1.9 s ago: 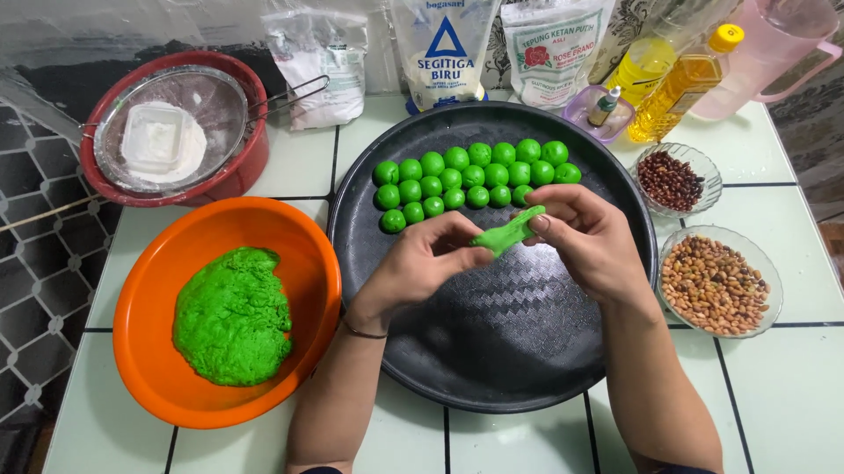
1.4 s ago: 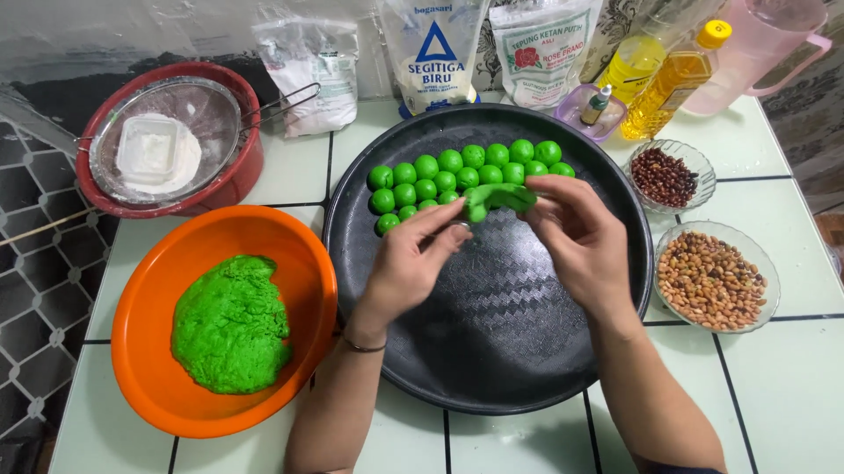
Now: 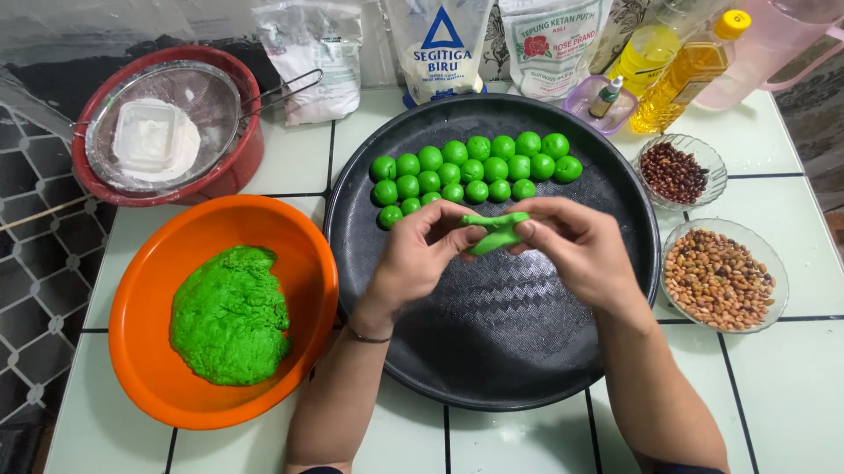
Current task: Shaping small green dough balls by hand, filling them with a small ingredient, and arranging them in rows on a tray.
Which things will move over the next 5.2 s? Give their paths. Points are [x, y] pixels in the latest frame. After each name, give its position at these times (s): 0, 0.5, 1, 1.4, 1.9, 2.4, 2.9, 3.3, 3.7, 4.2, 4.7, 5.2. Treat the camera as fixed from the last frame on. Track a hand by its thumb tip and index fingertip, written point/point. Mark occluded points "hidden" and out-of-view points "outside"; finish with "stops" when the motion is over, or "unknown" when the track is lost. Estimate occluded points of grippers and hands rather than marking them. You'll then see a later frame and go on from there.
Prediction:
small piece of green dough: [496, 232] [499, 231] [490, 225] [503, 235] [477, 223] [505, 205] [496, 215] [500, 224] [489, 235] [486, 231] [485, 227] [493, 226]
left hand: [481, 229]/[483, 221] [508, 246]/[493, 227] [478, 220]/[480, 212] [497, 256]/[492, 226] [448, 201]/[454, 191] [471, 221]/[466, 189] [488, 224]/[485, 211] [480, 215]/[483, 196] [488, 230]/[487, 223] [481, 227]/[482, 212] [486, 233]/[485, 213] [489, 247]/[488, 209]
right hand: [523, 227]/[514, 205] [510, 228]/[507, 215] [499, 244]/[498, 201] [522, 215]/[517, 201] [503, 248]/[496, 218] [566, 191]/[554, 170] [515, 222]/[511, 197] [514, 233]/[510, 194] [506, 236]/[497, 209] [505, 238]/[498, 214] [501, 247]/[497, 213] [500, 229]/[503, 203]

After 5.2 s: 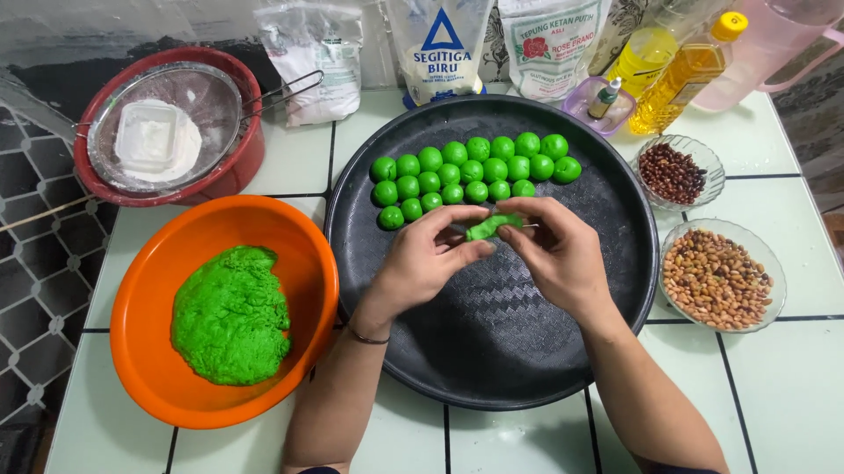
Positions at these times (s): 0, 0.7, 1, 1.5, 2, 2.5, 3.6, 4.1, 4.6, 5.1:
small piece of green dough: [492, 226] [502, 226] [496, 212] [492, 210] [499, 236] [492, 229] [487, 229] [499, 238] [494, 224] [492, 196]
left hand: [488, 247]/[487, 209] [473, 235]/[476, 216] [455, 223]/[453, 203] [465, 219]/[464, 200] [483, 233]/[479, 203] [477, 231]/[480, 219] [489, 236]/[485, 211] [488, 248]/[491, 238] [457, 217]/[459, 211] [440, 196]/[451, 182]
right hand: [499, 229]/[502, 203] [524, 234]/[519, 209] [550, 213]/[545, 189] [526, 235]/[518, 202] [509, 249]/[506, 225] [514, 235]/[516, 207] [503, 248]/[501, 207] [521, 242]/[512, 220] [532, 229]/[528, 210] [534, 200]/[531, 180]

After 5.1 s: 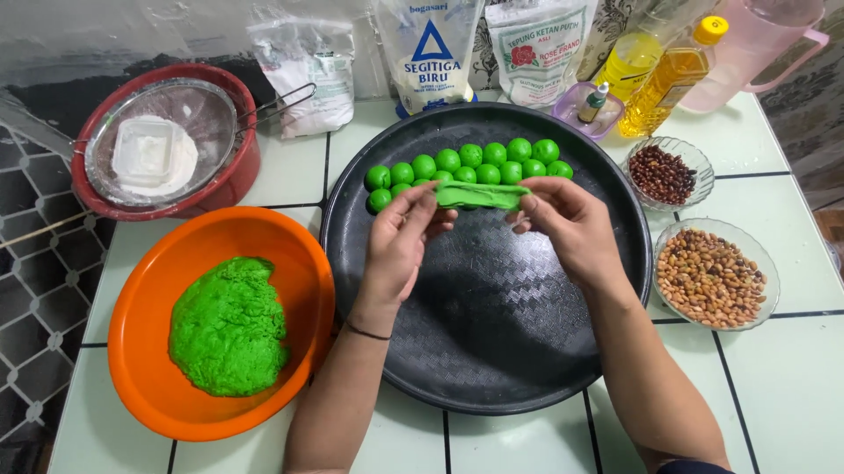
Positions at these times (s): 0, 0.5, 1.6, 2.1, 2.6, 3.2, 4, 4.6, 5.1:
small piece of green dough: [481, 196] [497, 210] [485, 227] [478, 203] [496, 207] [482, 226] [493, 221] [505, 206] [485, 224]
left hand: [429, 197]/[441, 183] [470, 231]/[488, 212] [456, 231]/[458, 217] [447, 211]/[438, 201] [472, 237]/[480, 208] [477, 231]/[474, 213] [482, 240]/[480, 219] [487, 246]/[500, 199] [485, 235]/[481, 217]
right hand: [523, 199]/[520, 180] [513, 217]/[511, 195] [522, 231]/[515, 210] [513, 214]/[515, 191] [510, 222]/[504, 191] [493, 230]/[491, 200] [510, 212]/[509, 191] [504, 214]/[507, 184] [499, 226]/[496, 206]

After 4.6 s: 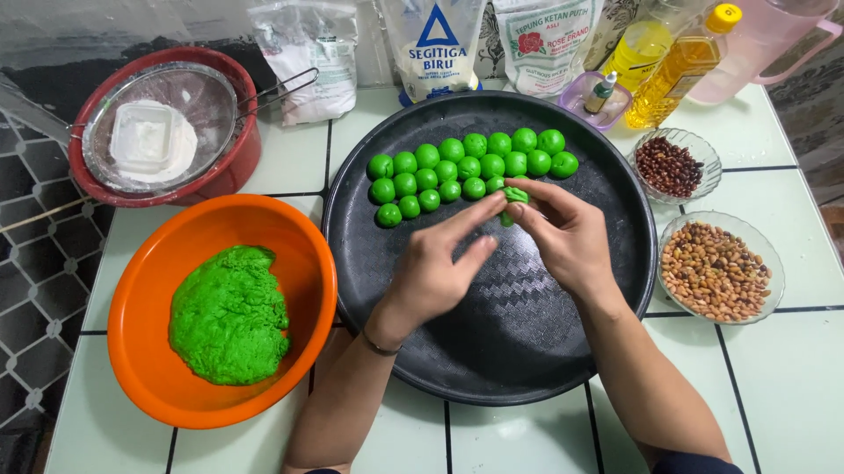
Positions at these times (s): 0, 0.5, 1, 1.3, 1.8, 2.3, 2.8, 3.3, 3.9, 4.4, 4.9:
small piece of green dough: [512, 201] [491, 219] [501, 202] [469, 195] [477, 223] [463, 205] [490, 223] [481, 227] [478, 233] [486, 225] [497, 202]
left hand: [492, 241]/[507, 194] [491, 230]/[487, 212] [451, 194]/[492, 186] [451, 199]/[461, 184] [481, 219]/[478, 204] [475, 213]/[473, 184] [474, 220]/[487, 216] [487, 229]/[483, 216] [483, 235]/[476, 230] [466, 235]/[467, 216] [465, 219]/[469, 189]
right hand: [510, 209]/[513, 179] [505, 221]/[501, 201] [513, 212]/[511, 179] [468, 253]/[457, 211] [489, 236]/[491, 203] [533, 219]/[553, 151] [497, 232]/[492, 199] [493, 241]/[487, 203] [496, 248]/[490, 227] [515, 221]/[508, 205] [524, 202]/[530, 177]

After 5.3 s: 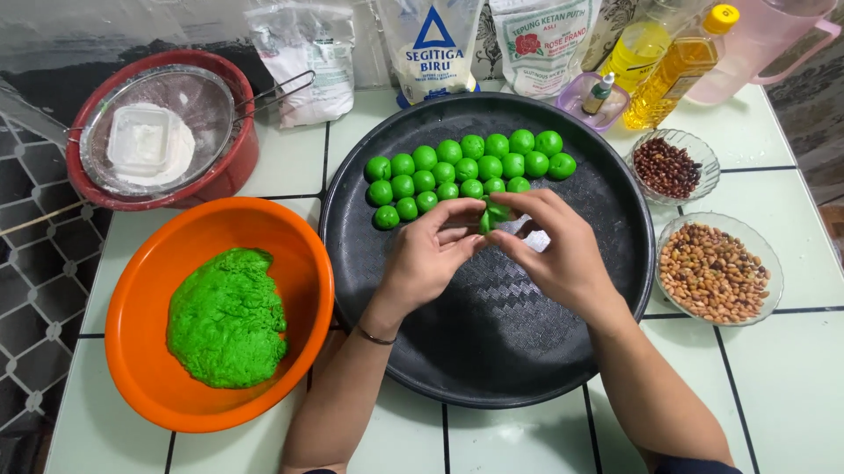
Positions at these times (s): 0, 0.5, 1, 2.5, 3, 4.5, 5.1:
small piece of green dough: [493, 213] [479, 227] [479, 222] [477, 227] [474, 230] [470, 219] [484, 226]
left hand: [485, 239]/[483, 199] [488, 232]/[474, 218] [470, 233]/[475, 202] [477, 228]/[479, 211] [476, 228]/[478, 209] [460, 218]/[460, 192] [482, 242]/[481, 218]
right hand: [492, 233]/[496, 193] [490, 237]/[485, 202] [497, 230]/[493, 206] [491, 231]/[491, 210] [489, 235]/[489, 218] [483, 245]/[483, 227] [496, 239]/[489, 210]

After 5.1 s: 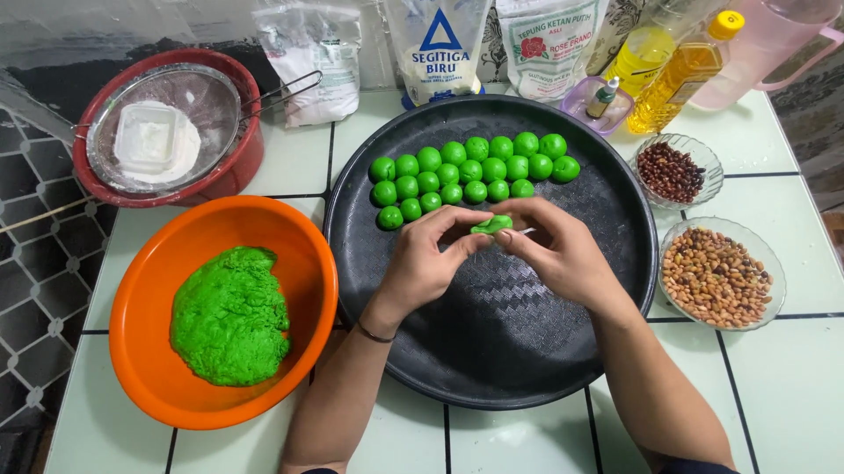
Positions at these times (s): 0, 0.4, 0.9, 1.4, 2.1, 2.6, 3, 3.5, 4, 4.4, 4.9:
small piece of green dough: [492, 225] [483, 225] [492, 230] [489, 231] [502, 232] [489, 219] [492, 228] [493, 223] [471, 202] [493, 216] [465, 244]
left hand: [490, 241]/[489, 217] [492, 244]/[487, 204] [488, 227]/[494, 217] [488, 235]/[485, 199] [455, 203]/[476, 182] [486, 228]/[485, 211] [487, 238]/[482, 233] [469, 224]/[475, 226] [464, 210]/[473, 204] [470, 214]/[487, 189] [438, 206]/[488, 177]
right hand: [503, 238]/[496, 210] [498, 237]/[496, 221] [503, 238]/[501, 214] [500, 240]/[496, 212] [499, 234]/[495, 212] [499, 240]/[500, 195] [509, 232]/[504, 215] [524, 219]/[518, 199] [498, 242]/[475, 226] [509, 226]/[505, 206] [449, 256]/[452, 189]

